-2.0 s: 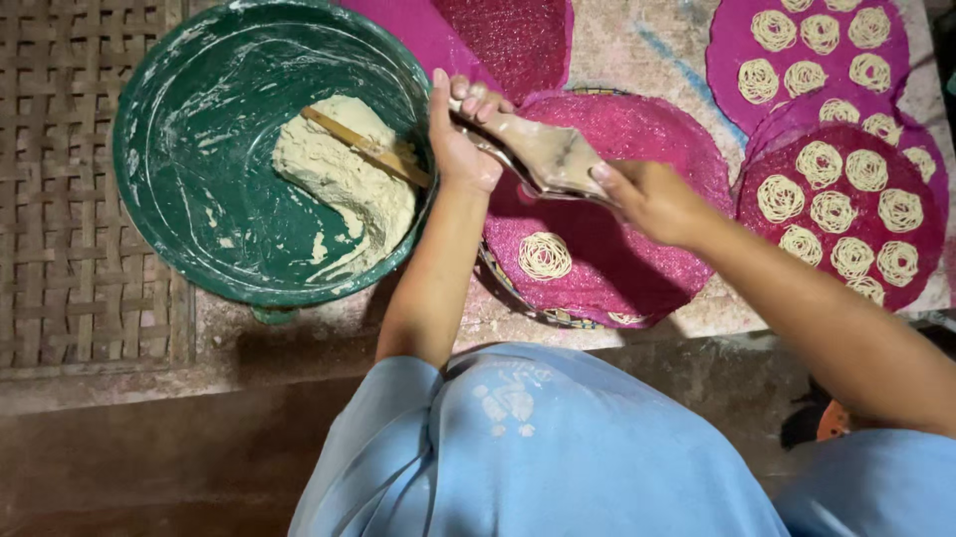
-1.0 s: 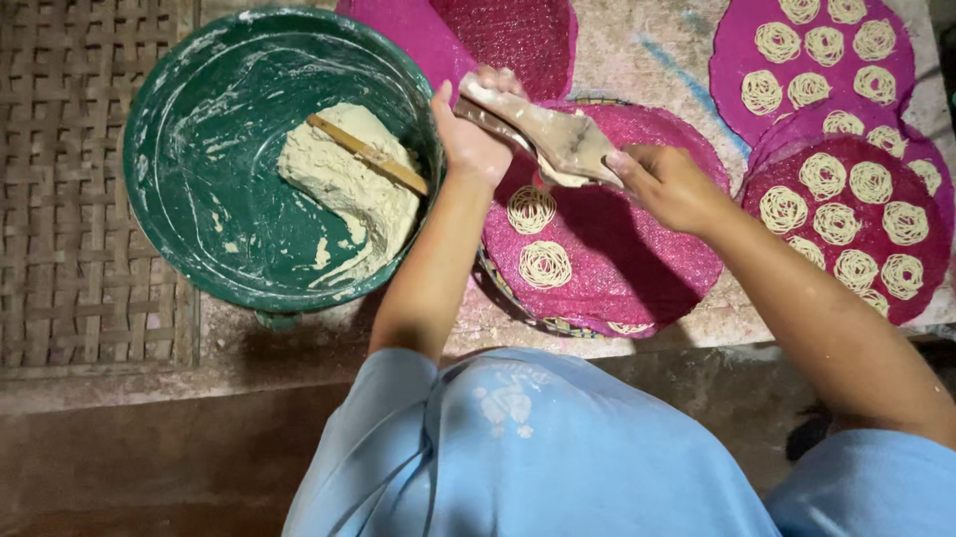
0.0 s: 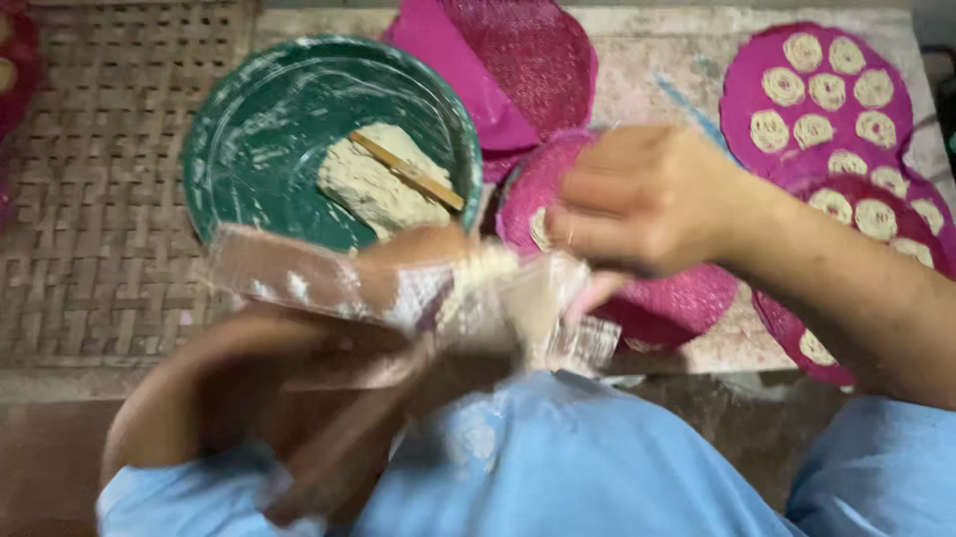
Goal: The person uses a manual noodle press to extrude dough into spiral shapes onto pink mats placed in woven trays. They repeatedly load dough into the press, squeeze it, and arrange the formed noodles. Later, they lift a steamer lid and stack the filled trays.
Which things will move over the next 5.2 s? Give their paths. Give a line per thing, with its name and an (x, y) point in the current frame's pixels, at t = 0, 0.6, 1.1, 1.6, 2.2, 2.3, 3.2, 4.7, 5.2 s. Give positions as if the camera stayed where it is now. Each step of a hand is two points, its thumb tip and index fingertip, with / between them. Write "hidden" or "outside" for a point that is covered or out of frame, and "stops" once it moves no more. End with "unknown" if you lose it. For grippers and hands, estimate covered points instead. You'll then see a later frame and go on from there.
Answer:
wooden noodle press: (485, 313) (264, 241) (282, 166) (227, 152) (197, 158) (195, 161) (207, 185) (288, 183) (234, 124)
flat wooden spatula: (406, 170) (406, 170) (406, 170) (406, 170) (479, 190) (519, 229) (472, 288) (401, 203) (395, 196)
left hand: (480, 292)/(504, 271) (226, 258)/(267, 248) (292, 202)/(295, 193) (257, 158)/(232, 125) (211, 161)/(196, 138) (207, 164)/(194, 140) (226, 173)/(192, 141) (299, 191)/(301, 158) (263, 144)/(230, 94)
right hand: (565, 276)/(577, 226) (445, 168)/(437, 159) (286, 158)/(269, 103) (250, 168)/(233, 144) (412, 153)/(418, 148) (443, 173)/(439, 158) (411, 268)/(423, 269) (316, 196)/(299, 190) (320, 197)/(294, 163)

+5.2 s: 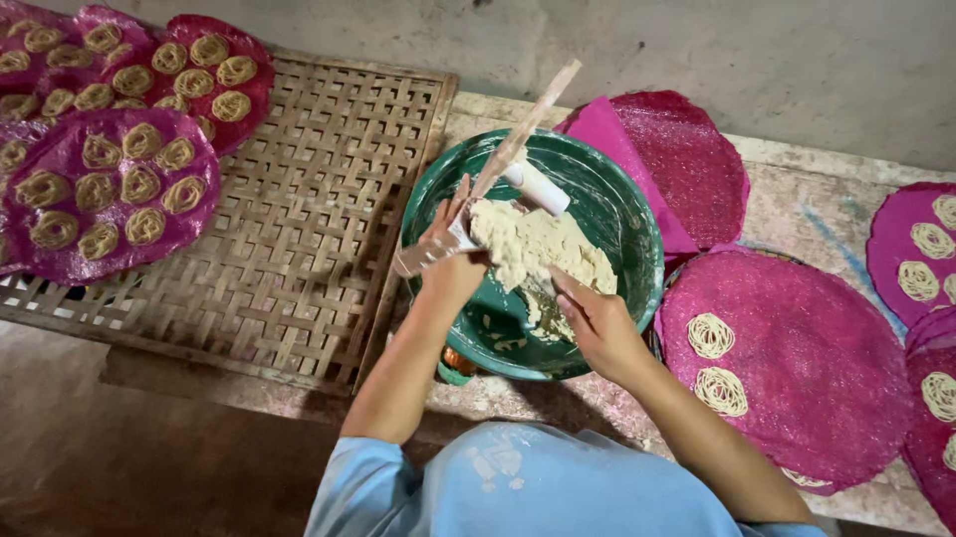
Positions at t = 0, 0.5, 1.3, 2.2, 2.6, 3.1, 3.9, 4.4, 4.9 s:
wooden noodle press: (481, 216) (483, 211) (492, 248) (479, 218) (470, 155) (747, 346) (874, 409) (935, 405) (836, 391)
flat wooden spatula: (550, 283) (554, 267) (550, 255) (561, 230) (567, 266) (588, 268) stops
round woven tray with pink mat: (783, 367) (783, 367) (783, 367) (783, 367) (783, 367) (783, 367) (783, 367) (762, 362) (827, 374)
left hand: (498, 237)/(489, 192) (496, 221)/(490, 164) (504, 267)/(505, 226) (488, 228)/(485, 192) (478, 181)/(463, 169) (684, 385)/(695, 348) (835, 358)/(854, 324) (673, 313)/(667, 295) (728, 302)/(754, 292)
right hand: (563, 305)/(551, 272) (569, 288)/(559, 261) (610, 258)/(585, 249) (585, 257)/(582, 232) (590, 287)/(584, 262) (939, 343)/(867, 280) (902, 520)/(866, 453) (934, 496)/(893, 454) (916, 462)/(836, 459)

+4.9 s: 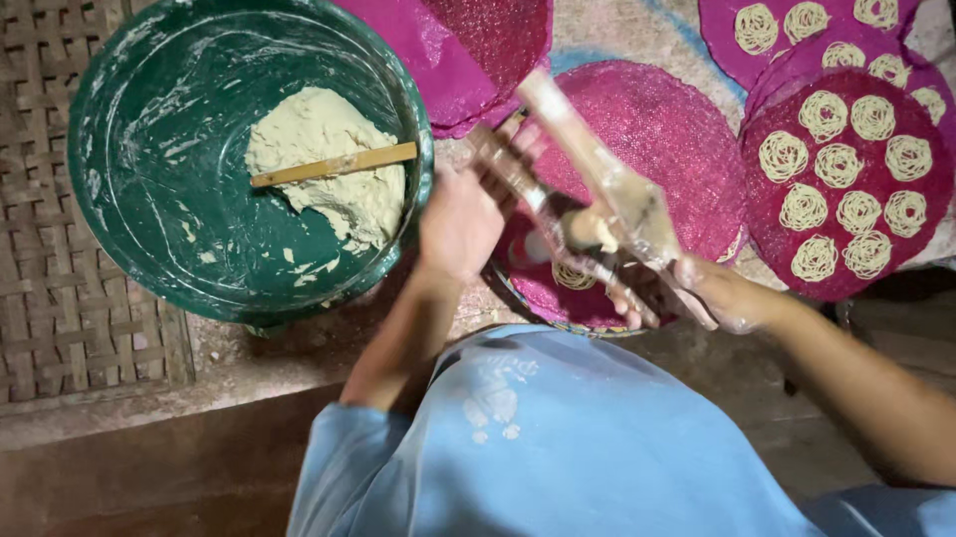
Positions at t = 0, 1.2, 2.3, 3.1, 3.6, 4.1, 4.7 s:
wooden noodle press: (605, 221) (575, 185) (627, 150) (591, 96) (600, 84) (621, 70) (660, 164)
left hand: (452, 164)/(504, 133) (446, 101)/(468, 105) (523, 132)/(525, 95) (468, 14)/(493, 25) outside (525, 105)/(525, 83) (528, 48)/(564, 80)
right hand: (689, 268)/(636, 282) (636, 212)/(638, 258) (693, 178)/(652, 223) (651, 115)/(661, 163) (660, 107)/(665, 142) (664, 101)/(659, 137) (718, 186)/(705, 231)

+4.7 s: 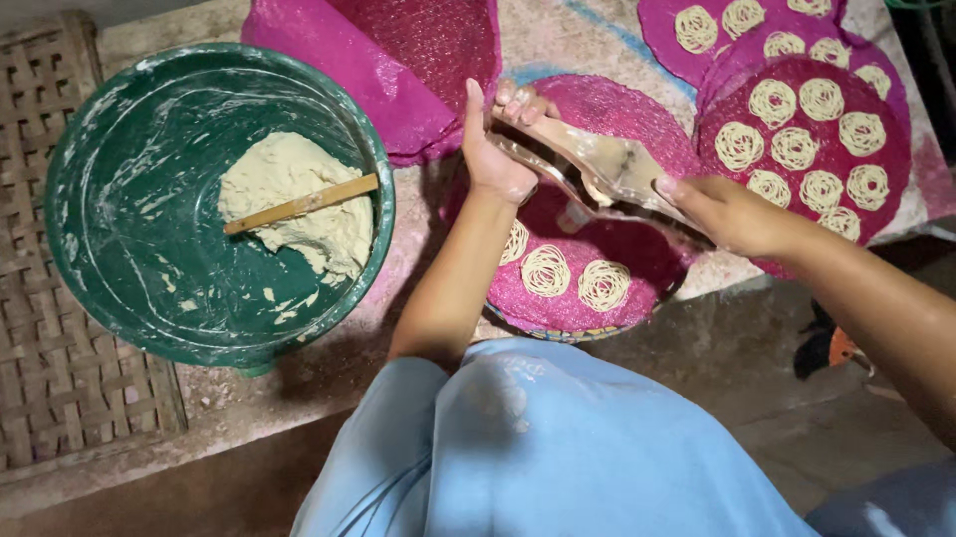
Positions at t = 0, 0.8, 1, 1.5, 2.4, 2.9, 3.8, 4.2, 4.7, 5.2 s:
wooden noodle press: (605, 169) (609, 175) (616, 151) (630, 132) (669, 204) (682, 190) (724, 167) (567, 318) (379, 442) (174, 276)
left hand: (464, 76)/(501, 102) (478, 85)/(508, 114) (489, 59)/(520, 82) (543, 149)/(558, 140) (559, 118)/(589, 142) (581, 107)/(604, 127) (611, 192)/(614, 157) (597, 296)/(609, 261) (373, 389)/(398, 370) (178, 337)/(215, 309)
right hand: (665, 183)/(664, 227) (657, 193)/(663, 221) (668, 169)/(673, 180) (676, 161)/(672, 186) (723, 223)/(717, 243) (741, 210)/(741, 221) (773, 206)/(759, 223) (676, 383)/(711, 317) (442, 415)/(462, 382) (255, 133)/(224, 121)

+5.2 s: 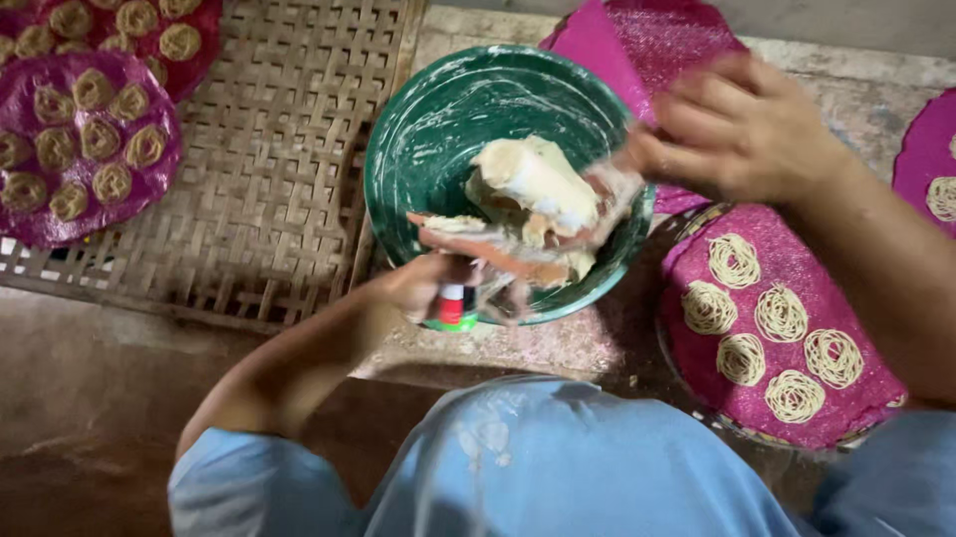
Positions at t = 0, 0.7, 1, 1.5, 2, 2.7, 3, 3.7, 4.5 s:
wooden noodle press: (508, 231) (445, 209) (457, 208) (485, 218) (500, 207) (478, 191) (501, 192) (490, 183) (438, 211)
flat wooden spatula: (575, 201) (606, 184) (615, 174) (581, 194) (575, 193) (577, 226) (575, 217) (551, 239) (576, 281)
left hand: (476, 279)/(505, 269) (423, 260)/(433, 258) (456, 263)/(454, 233) (516, 245)/(515, 202) (536, 242)/(490, 154) (507, 219)/(446, 133) (517, 206)/(521, 158) (510, 192)/(509, 134) (456, 213)/(423, 167)
right hand: (648, 149)/(650, 134) (636, 207)/(618, 190) (644, 198)/(624, 173) (613, 234)/(605, 200) (628, 236)/(604, 197) (601, 249)/(591, 221) (604, 245)/(586, 219) (575, 251)/(565, 225) (611, 307)/(609, 293)

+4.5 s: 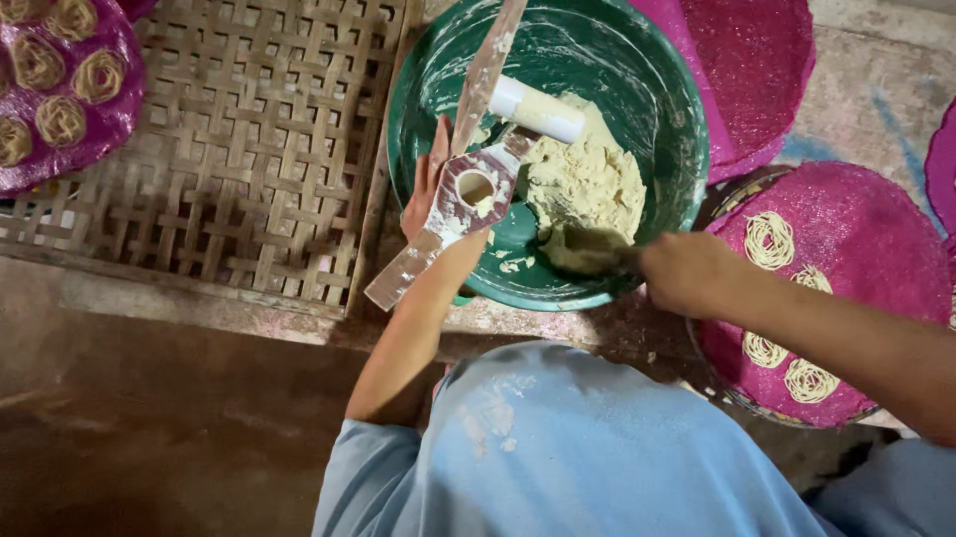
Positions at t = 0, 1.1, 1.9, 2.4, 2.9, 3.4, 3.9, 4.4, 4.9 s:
wooden noodle press: (475, 179) (446, 157) (521, 165) (521, 133) (538, 139) (534, 192) (451, 129) (767, 304) (883, 404)
flat wooden spatula: (612, 258) (594, 250) (601, 196) (592, 188) (612, 190) (603, 217) (645, 176) (580, 163) (580, 163)
left hand: (494, 181)/(462, 126) (473, 169)/(442, 112) (541, 190)/(541, 125) (544, 151)/(538, 88) (539, 151)/(509, 60) (555, 217)/(552, 141) (471, 167)/(464, 133) (680, 336)/(708, 292) (807, 407)/(847, 378)
right hand: (651, 288)/(647, 272) (635, 264)/(606, 248) (693, 237)/(663, 211) (642, 236)/(632, 192) (664, 236)/(651, 202) (709, 253)/(685, 225) (746, 231)/(727, 197) outside/(919, 238) (941, 464)/outside

